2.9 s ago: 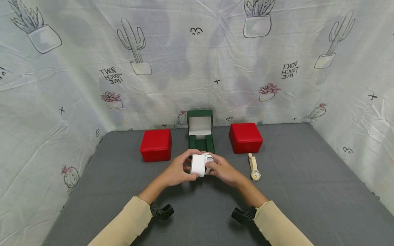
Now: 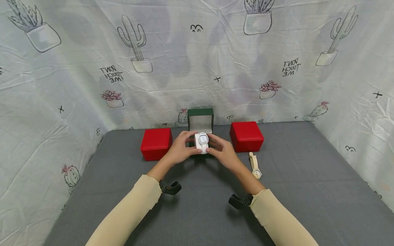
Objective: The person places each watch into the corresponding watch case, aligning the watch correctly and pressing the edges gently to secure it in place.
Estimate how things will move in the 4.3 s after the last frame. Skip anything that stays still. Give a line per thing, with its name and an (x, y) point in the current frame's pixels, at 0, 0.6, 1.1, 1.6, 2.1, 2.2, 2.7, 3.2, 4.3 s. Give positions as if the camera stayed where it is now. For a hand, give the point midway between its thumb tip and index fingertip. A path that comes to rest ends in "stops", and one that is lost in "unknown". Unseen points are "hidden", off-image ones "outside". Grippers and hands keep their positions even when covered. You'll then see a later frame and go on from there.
green watch box: (201, 130) (201, 130) (201, 130) (201, 130) (202, 133) (202, 133) (202, 135) (202, 139) (202, 141)
left hand: (197, 142) (198, 138) (198, 142) (195, 136) (189, 112) (188, 112) (189, 119) (191, 129) (205, 132)
right hand: (205, 142) (204, 140) (205, 140) (210, 140) (211, 145) (211, 145) (211, 142) (209, 133) (224, 129)

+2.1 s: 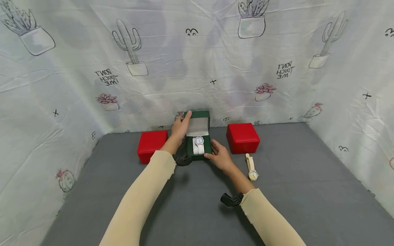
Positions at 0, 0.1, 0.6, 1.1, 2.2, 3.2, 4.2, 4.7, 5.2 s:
left hand: (185, 115) (185, 114) (186, 121) (187, 131) (201, 134) (234, 138) (234, 134) (235, 138) (245, 148)
right hand: (207, 147) (207, 147) (207, 144) (205, 135) (220, 131) (254, 133) (254, 145) stops

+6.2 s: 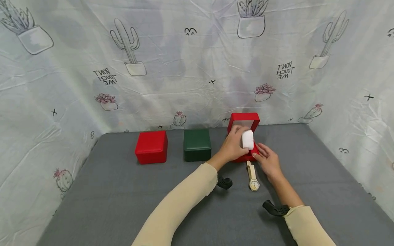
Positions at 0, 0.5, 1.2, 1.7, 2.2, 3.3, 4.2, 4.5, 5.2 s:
white watch cushion: (247, 140) (239, 151) (232, 166) (237, 170) (240, 175) (231, 159) (235, 164) (231, 158) (233, 160)
cream and gold wristwatch: (254, 184) (254, 184) (254, 184) (253, 182) (254, 182) (243, 167) (242, 165) (239, 157) (238, 158)
left hand: (247, 139) (239, 148) (232, 164) (237, 169) (241, 174) (230, 158) (234, 161) (230, 155) (231, 157)
right hand: (255, 148) (257, 149) (248, 177) (249, 173) (252, 166) (244, 168) (243, 166) (241, 170) (240, 161)

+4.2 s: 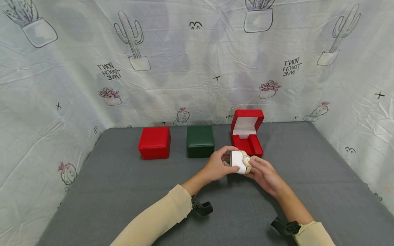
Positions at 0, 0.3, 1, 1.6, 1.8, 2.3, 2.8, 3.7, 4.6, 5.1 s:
white watch cushion: (238, 162) (235, 155) (237, 157) (236, 158) (236, 157) (242, 154) (246, 146) (251, 144) (249, 146) (248, 146)
cream and gold wristwatch: (247, 162) (243, 154) (243, 155) (239, 157) (239, 156) (244, 153) (248, 145) (253, 142) (250, 144) (250, 144)
left hand: (238, 159) (234, 153) (235, 154) (235, 157) (235, 157) (239, 154) (244, 145) (249, 143) (246, 143) (236, 117)
right hand: (247, 163) (245, 168) (244, 159) (238, 158) (238, 157) (242, 153) (247, 145) (257, 144) (258, 146) (259, 150)

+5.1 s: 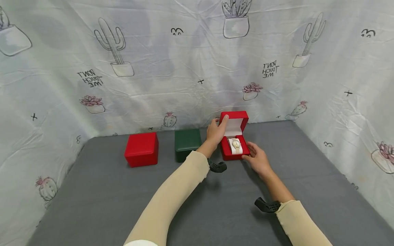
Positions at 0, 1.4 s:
left hand: (221, 118) (227, 142)
right hand: (244, 149) (247, 140)

